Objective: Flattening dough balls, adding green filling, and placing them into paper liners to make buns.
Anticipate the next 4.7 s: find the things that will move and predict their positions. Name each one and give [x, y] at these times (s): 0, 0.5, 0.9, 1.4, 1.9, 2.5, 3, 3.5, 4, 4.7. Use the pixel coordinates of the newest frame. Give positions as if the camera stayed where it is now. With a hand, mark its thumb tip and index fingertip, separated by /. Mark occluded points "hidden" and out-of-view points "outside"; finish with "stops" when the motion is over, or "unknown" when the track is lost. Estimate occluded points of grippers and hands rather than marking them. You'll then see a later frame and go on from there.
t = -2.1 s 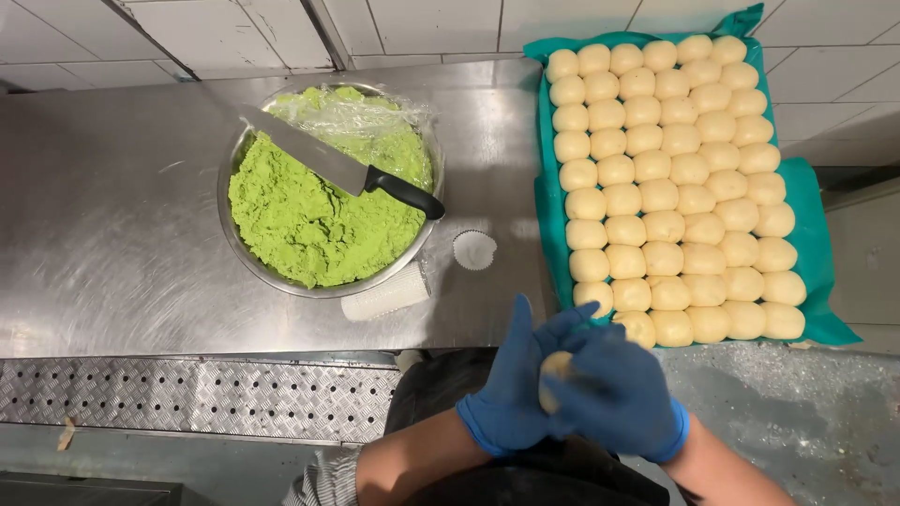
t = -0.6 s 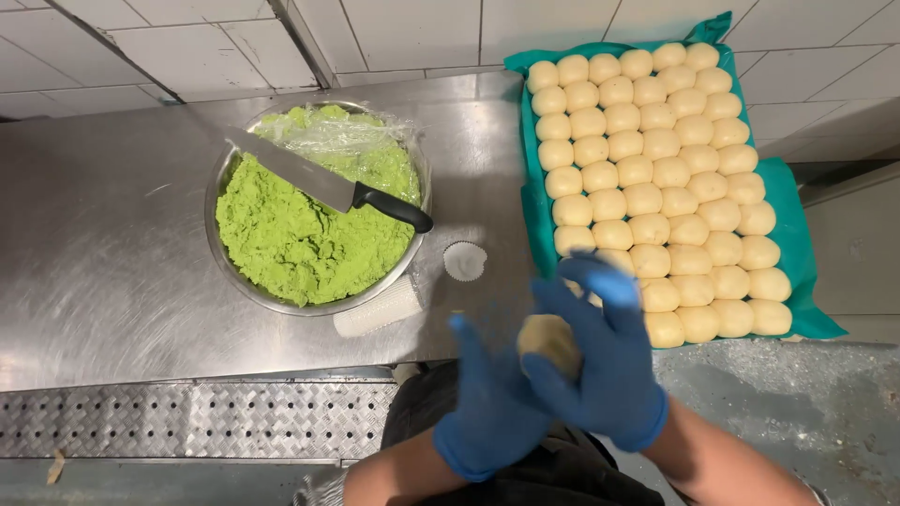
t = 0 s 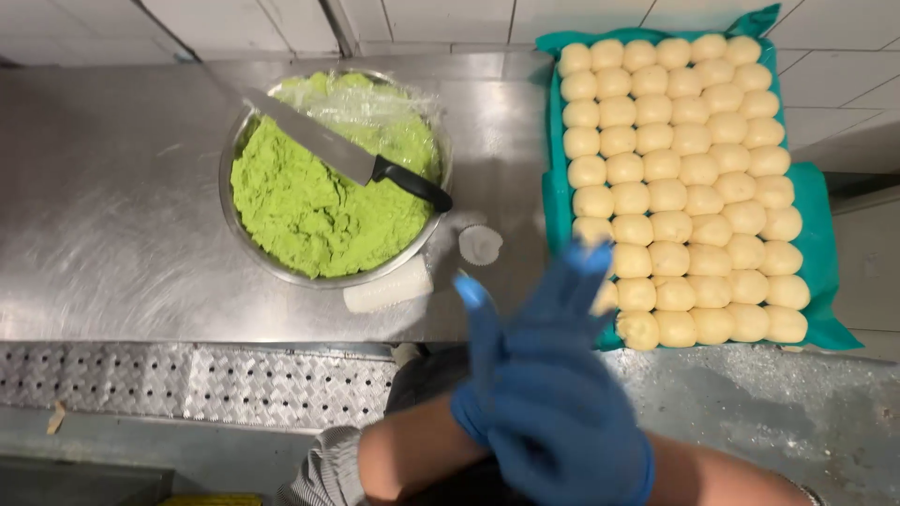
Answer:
pale dough ball: [559, 375] [541, 402] [525, 378] [526, 326] [527, 294] [582, 324] [630, 319] [613, 336] hidden hidden
white paper liner: [480, 245] [480, 245] [480, 245] [480, 245] [489, 309] [572, 313] [637, 328] [615, 341] hidden hidden
left hand: [454, 282]/[584, 246] [464, 293]/[586, 259] [412, 292]/[532, 240] [397, 314]/[422, 283] [483, 301]/[493, 282] [549, 301]/[586, 290] [621, 324]/[615, 298] [603, 335]/[590, 328] [631, 368]/[643, 335] [609, 370]/[627, 342]
right hand: [503, 421]/[514, 379] [523, 376]/[534, 335] [499, 401]/[496, 370] [504, 250]/[509, 254] [504, 300]/[512, 289] [582, 335]/[587, 300] [638, 336]/[646, 310] [613, 344]/[631, 331] [644, 342]/[668, 319] [631, 334]/[661, 325]

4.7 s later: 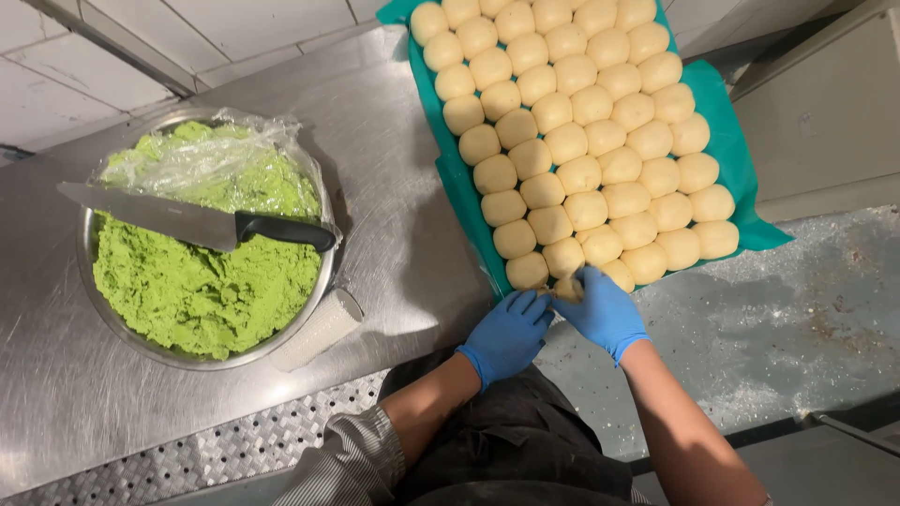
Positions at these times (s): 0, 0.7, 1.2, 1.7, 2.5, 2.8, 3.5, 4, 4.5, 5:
pale dough ball: [568, 288] [562, 302] [523, 325] [522, 316] [517, 328] [511, 336] [510, 334] [499, 352] [501, 347] [401, 381]
left hand: [539, 344]/[548, 311] [555, 297]/[564, 263] [522, 335]/[527, 266] [508, 344]/[476, 260] [484, 331]/[479, 284] [475, 344]/[481, 311] [481, 346]/[492, 314] [471, 358]/[478, 331] [471, 379]/[448, 329] [391, 416]/[382, 336]
right hand: [551, 300]/[577, 281] [564, 358]/[577, 338] [539, 337]/[545, 280] [536, 319]/[533, 297] [527, 333]/[522, 300] [505, 354]/[503, 306] [522, 333]/[521, 297] [503, 359]/[500, 314] [508, 339]/[503, 318] [415, 371]/[404, 361]

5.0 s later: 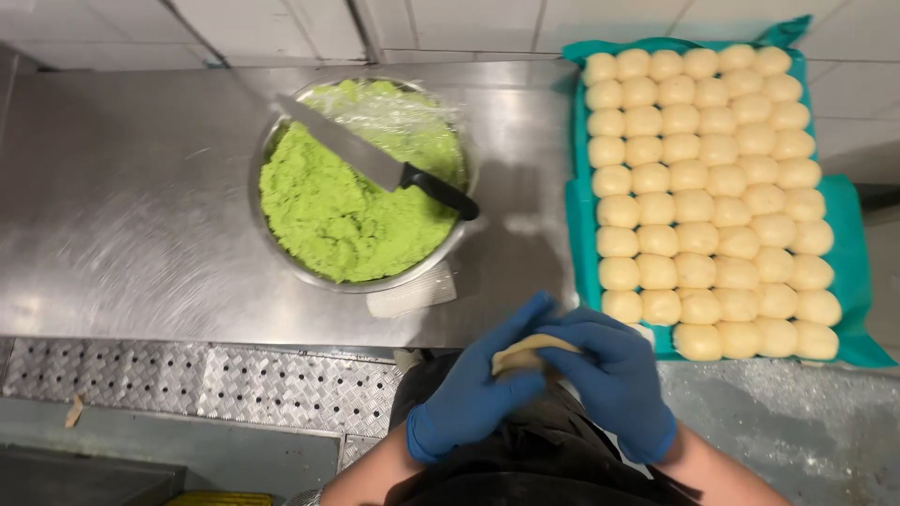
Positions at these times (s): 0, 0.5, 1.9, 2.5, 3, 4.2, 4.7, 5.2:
pale dough ball: [533, 356] [310, 348] [257, 283] [226, 287] [257, 276] [240, 286] [255, 295] [221, 292]
left hand: [545, 377]/[543, 307] [269, 341]/[305, 318] [238, 281]/[268, 252] [186, 284]/[222, 263] [226, 261]/[268, 245] [205, 277]/[245, 254] [228, 291]/[266, 264] [207, 287]/[228, 267]
right hand: [555, 350]/[547, 338] [350, 221]/[369, 202] [274, 305]/[263, 264] [359, 301]/[339, 288] [272, 289]/[260, 266] [274, 293]/[271, 281] [309, 310]/[294, 291] [332, 281]/[331, 249]

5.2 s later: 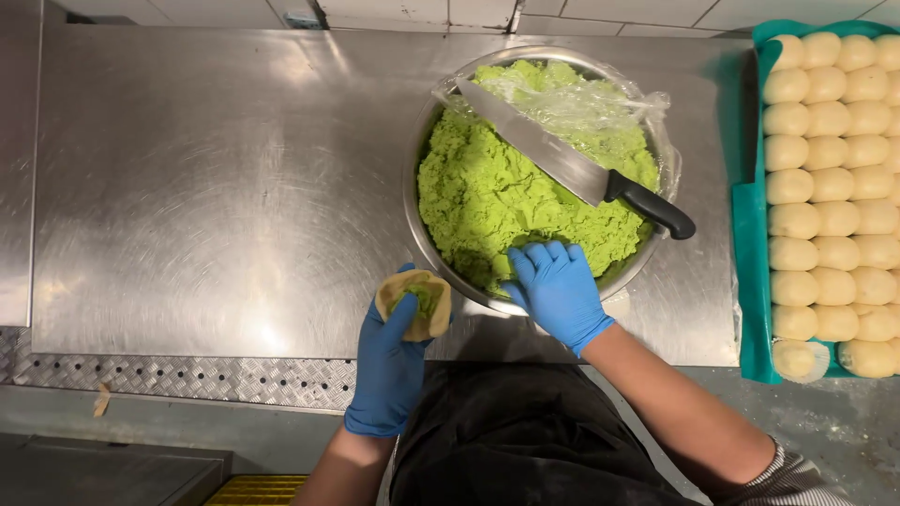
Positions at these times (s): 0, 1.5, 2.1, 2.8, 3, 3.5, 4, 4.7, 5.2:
pale dough ball: [413, 304] [492, 306] [648, 321] [886, 389] [887, 366] outside [892, 352] outside outside
left hand: [406, 299]/[410, 272] [487, 299]/[504, 273] [675, 323]/[671, 293] outside outside outside outside outside outside
right hand: [508, 286]/[509, 252] [544, 320]/[524, 297] [688, 329]/[685, 318] [897, 389]/outside [880, 365]/[886, 357] outside outside outside outside

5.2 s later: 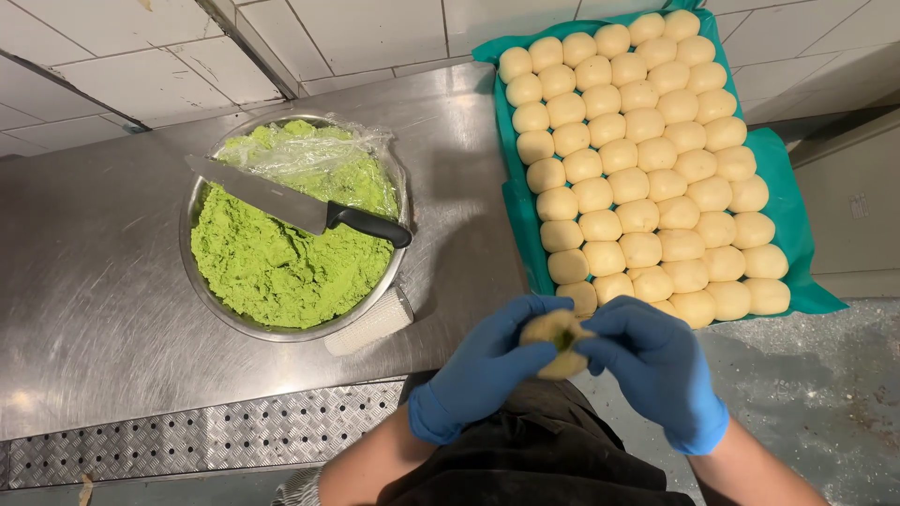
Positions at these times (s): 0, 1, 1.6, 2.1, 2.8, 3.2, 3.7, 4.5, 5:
pale dough ball: [555, 343] [541, 388] [525, 394] [552, 360] [558, 344] [521, 349] [528, 377] [521, 372] [517, 386]
left hand: [548, 348]/[563, 309] [541, 351]/[566, 336] [460, 299]/[572, 282] [541, 324]/[569, 297] [584, 363]/[571, 322] [518, 317]/[536, 320] [497, 328]/[540, 334] [503, 369]/[506, 285] [354, 320]/[474, 252]
right hand: [581, 350]/[584, 336] [557, 419]/[563, 373] [535, 396]/[549, 378] [552, 329]/[563, 329] [704, 339]/[640, 321] [728, 348]/[662, 335] [533, 425]/[553, 360] [485, 390]/[494, 334] [492, 415]/[496, 359]

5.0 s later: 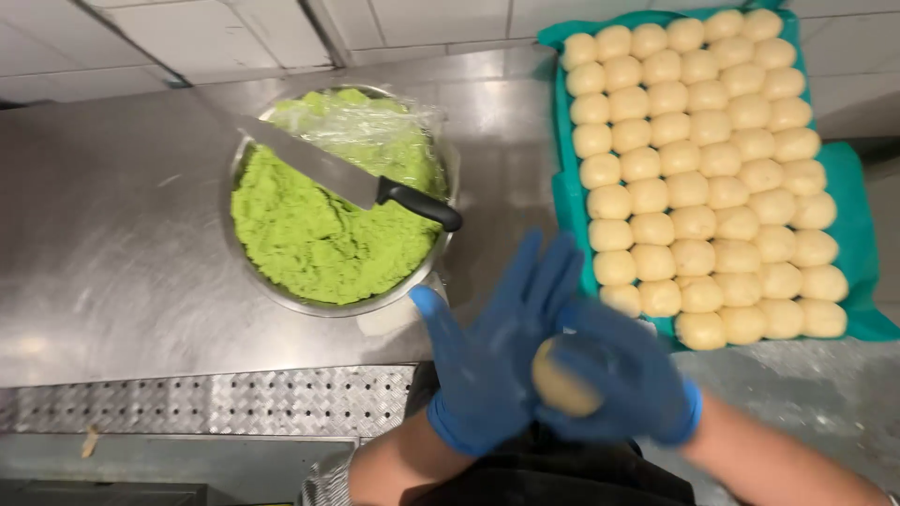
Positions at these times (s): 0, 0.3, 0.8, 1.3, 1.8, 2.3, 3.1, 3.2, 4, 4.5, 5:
pale dough ball: [567, 375] [549, 361] [489, 340] [497, 312] [558, 250] [558, 250] [558, 250] [558, 250] [554, 261] [579, 300] [594, 323]
white paper liner: hidden hidden hidden hidden hidden [481, 297] [503, 269] [505, 261] [475, 313] [547, 310] [588, 311]
left hand: [414, 290]/[547, 231] [403, 285]/[532, 231] [400, 278]/[517, 238] [429, 289]/[485, 268] [405, 323]/[371, 303] [432, 327]/[416, 298] [496, 308]/[473, 279] [499, 297]/[480, 275] [468, 315]/[469, 289] [546, 313]/[550, 285] [560, 281]/[607, 291]
right hand: [541, 401]/[555, 346] [528, 388]/[536, 330] [461, 439]/[459, 311] [480, 329]/[477, 287] [457, 316]/[454, 296] [496, 308]/[494, 306] [507, 290]/[507, 289] [502, 294]/[505, 289] [545, 274]/[559, 257] [590, 304]/[576, 285] [602, 342]/[607, 302]

